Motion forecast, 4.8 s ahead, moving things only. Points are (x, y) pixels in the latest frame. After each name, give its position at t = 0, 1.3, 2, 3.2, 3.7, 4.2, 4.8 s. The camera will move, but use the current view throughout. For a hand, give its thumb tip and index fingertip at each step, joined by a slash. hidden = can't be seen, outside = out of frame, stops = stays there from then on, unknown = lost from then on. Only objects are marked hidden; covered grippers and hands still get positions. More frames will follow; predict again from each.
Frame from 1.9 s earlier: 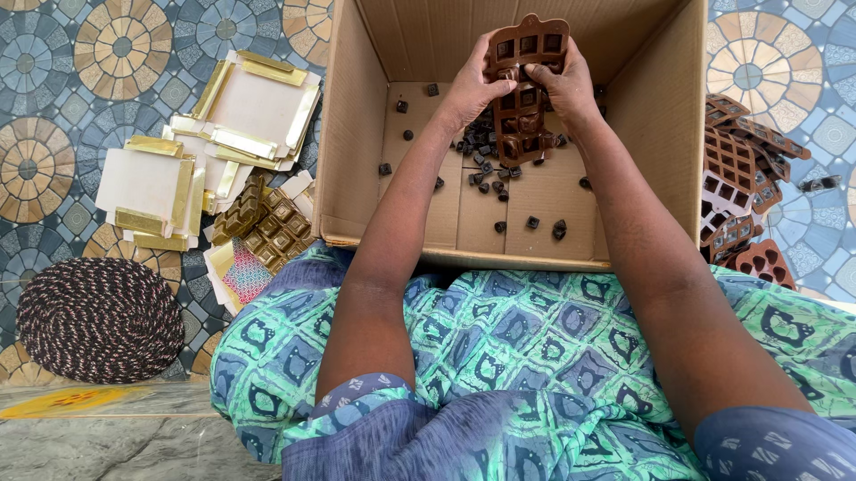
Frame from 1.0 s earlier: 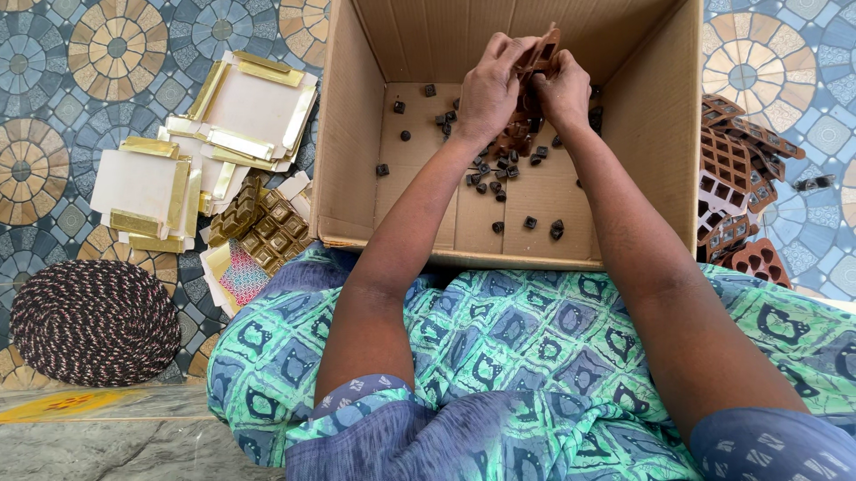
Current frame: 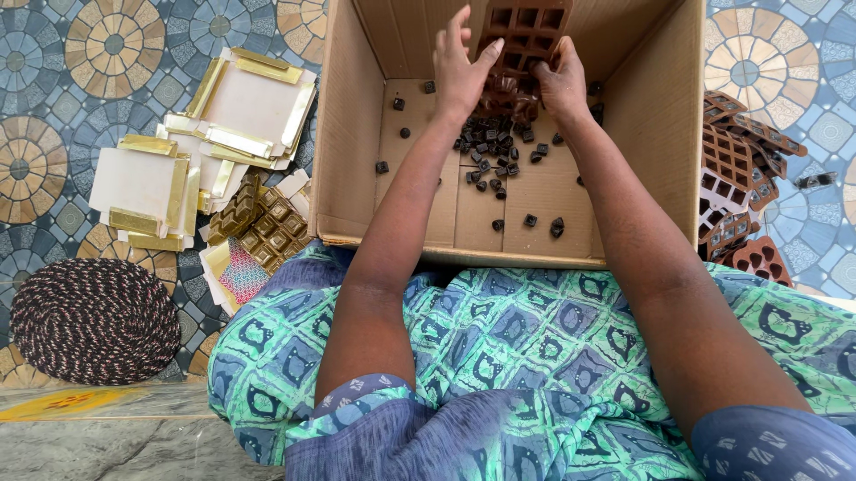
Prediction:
brown silicone chocolate mold with square cavities: (519, 48) (501, 48) (516, 42) (502, 50) (509, 58) (588, 37) (706, 140)
left hand: (497, 47)/(464, 12) (471, 77)/(457, 54) (511, 74)/(500, 44) (489, 72)/(467, 41) (481, 77)/(483, 52) (508, 96)/(490, 95) (480, 135)/(466, 124)
right hand: (535, 62)/(541, 55) (502, 80)/(526, 66) (527, 81)/(549, 50) (522, 74)/(536, 52) (535, 69)/(548, 50) (622, 55)/(631, 41) (725, 175)/(714, 180)

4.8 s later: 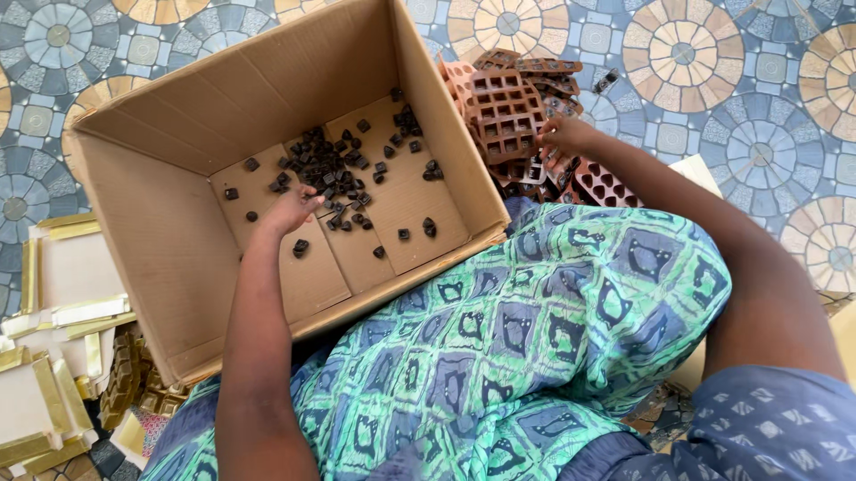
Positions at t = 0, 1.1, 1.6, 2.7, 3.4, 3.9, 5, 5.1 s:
brown silicone chocolate mold with square cavities: (507, 115) (511, 144) stops
brown silicone chocolate mold with embossed squares: hidden (611, 89) (259, 149) (317, 151) (327, 157) (319, 162) (311, 141) (308, 135)
left hand: (324, 199)/(310, 193) (318, 186)/(310, 181) (251, 139)/(271, 124) (300, 147)/(285, 136) (304, 149)/(293, 142) (306, 152)/(282, 146) (265, 126)/(275, 116) (266, 125)/(279, 116)
right hand: (543, 131)/(540, 138) (612, 81)/(635, 43) (294, 212)/(303, 200) (319, 140)/(325, 117) (332, 129)/(323, 116) (315, 144)/(318, 129) (315, 101)/(303, 110) (316, 98)/(304, 110)

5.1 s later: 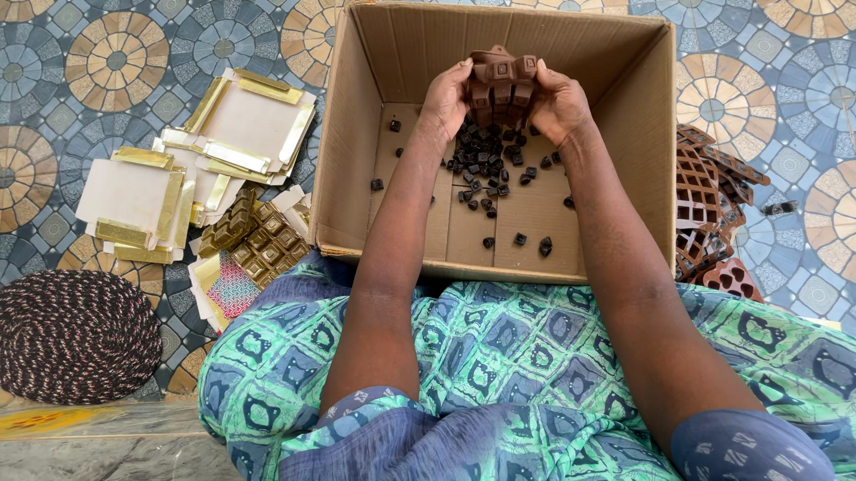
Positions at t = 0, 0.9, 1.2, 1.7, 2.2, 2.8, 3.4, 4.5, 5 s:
brown silicone chocolate mold with embossed squares: (502, 88) (497, 90) (504, 87) (509, 96) (511, 96) (493, 96) (506, 81) (512, 93) (485, 73)
left hand: (468, 61)/(480, 60) (463, 54)/(463, 62) (487, 81)/(479, 67) (485, 93)/(475, 70) (511, 91)/(496, 80) (493, 81)/(478, 70) (491, 85)/(474, 43) (489, 80)/(493, 46) (481, 76)/(459, 54)
right hand: (542, 59)/(522, 63) (524, 75)/(521, 78) (526, 80)/(529, 79) (532, 95)/(538, 79) (535, 90)/(546, 73) (507, 83)/(518, 79) (518, 86)/(526, 78) (529, 87)/(523, 74) (496, 99)/(505, 68)

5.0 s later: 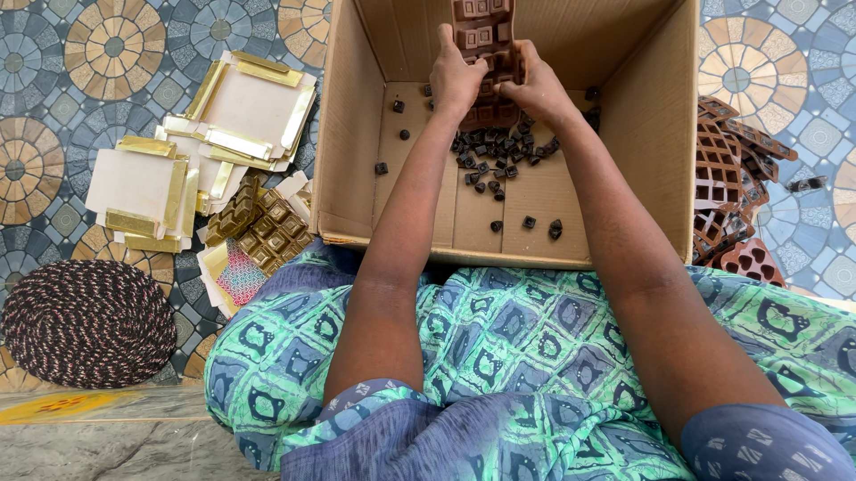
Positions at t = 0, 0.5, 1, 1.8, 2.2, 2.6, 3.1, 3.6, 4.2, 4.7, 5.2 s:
brown silicone chocolate mold with embossed squares: (487, 56) (516, 64) (514, 74) (520, 46) (503, 44) (490, 45) (495, 41) (506, 42) (476, 44) (534, 55) (510, 55)
left hand: (483, 59)/(459, 37) (508, 78)/(492, 50) (503, 91)/(490, 66) (518, 94)/(495, 51) (496, 83)/(480, 39) (470, 77)/(459, 34) (472, 76)/(463, 50) (504, 67)/(484, 34) (468, 73)/(453, 40) (524, 77)/(515, 42) (471, 38)/(487, 40)
right hand: (498, 82)/(508, 50) (537, 83)/(544, 63) (541, 80)/(552, 66) (526, 72)/(544, 58) (524, 92)/(532, 51) (509, 89)/(514, 54) (520, 78)/(523, 45) (531, 66)/(535, 37) (501, 84)/(500, 49) (573, 25)/(575, 22) (545, 38)/(550, 40)

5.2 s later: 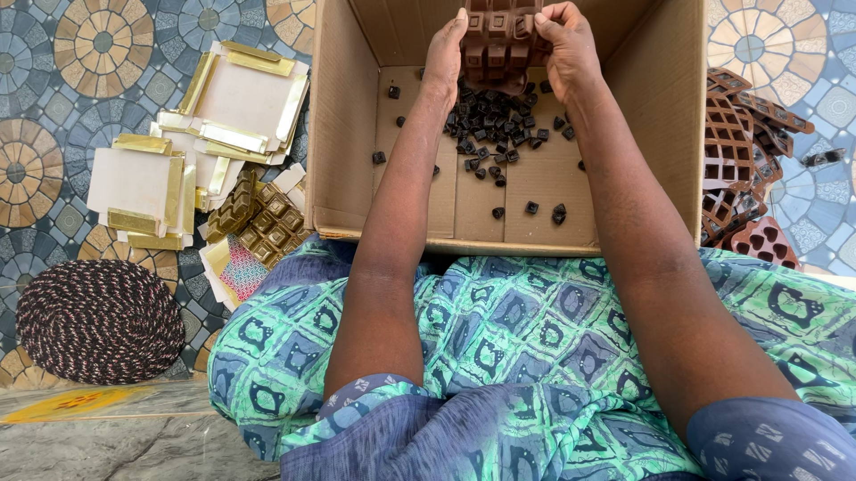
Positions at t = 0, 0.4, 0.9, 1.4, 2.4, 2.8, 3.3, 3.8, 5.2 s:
brown silicone chocolate mold with embossed squares: (503, 37) (505, 50) (474, 50) (471, 53) (519, 38) (520, 29) (513, 27) (537, 50) (719, 155)
left hand: (462, 21)/(480, 22) (467, 20)/(487, 19) (417, 19)/(426, 13) (420, 37)/(436, 36) (496, 30)/(513, 19) (491, 27)/(499, 29) (477, 28)/(480, 3) (498, 70)/(492, 79) (459, 110)/(449, 111)
right hand: (538, 17)/(544, 19) (547, 16)/(544, 21) (512, 34)/(506, 48) (507, 30)/(501, 53) (568, 6)/(554, 26) (566, 9)/(551, 22) (545, 12)/(545, 10) (566, 12)/(564, 17) (506, 246)/(466, 203)

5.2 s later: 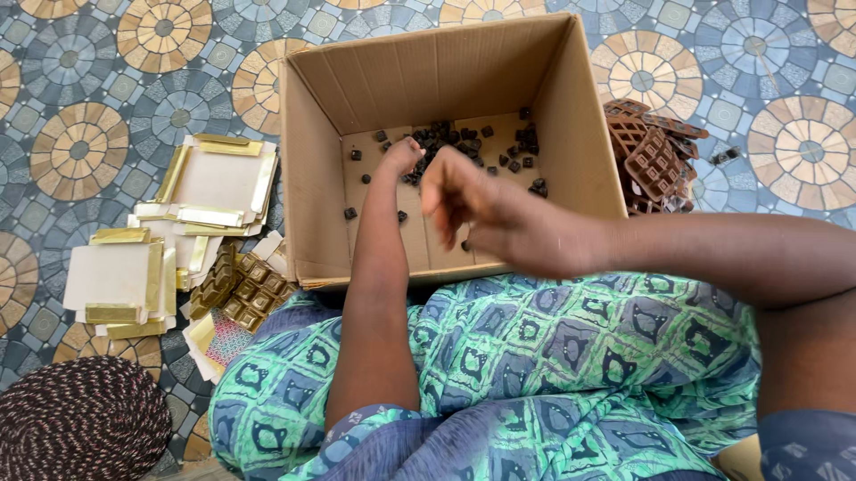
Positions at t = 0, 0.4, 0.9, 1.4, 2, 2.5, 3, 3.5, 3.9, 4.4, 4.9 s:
dark brown filled chocolate mold: hidden hidden hidden hidden hidden hidden hidden hidden (649, 172) (690, 150) (572, 57)
left hand: (423, 150)/(415, 152) (408, 112)/(410, 110) (599, 145)/(617, 119) (379, 82)/(376, 88) (423, 172)/(422, 169) (432, 184)/(429, 182) (437, 188)/(434, 184) (425, 200)/(417, 195) (423, 197)/(415, 197) (422, 199)/(414, 196) (467, 131)/(482, 136)
right hand: (473, 244)/(432, 209) (404, 221)/(383, 200) (438, 197)/(435, 186) (771, 141)/(765, 117) outside (175, 455)/(17, 479) (557, 115)/(487, 52) (701, 139)/(710, 120) (652, 163)/(660, 171) (706, 146)/(720, 142) (624, 42)/(627, 31)

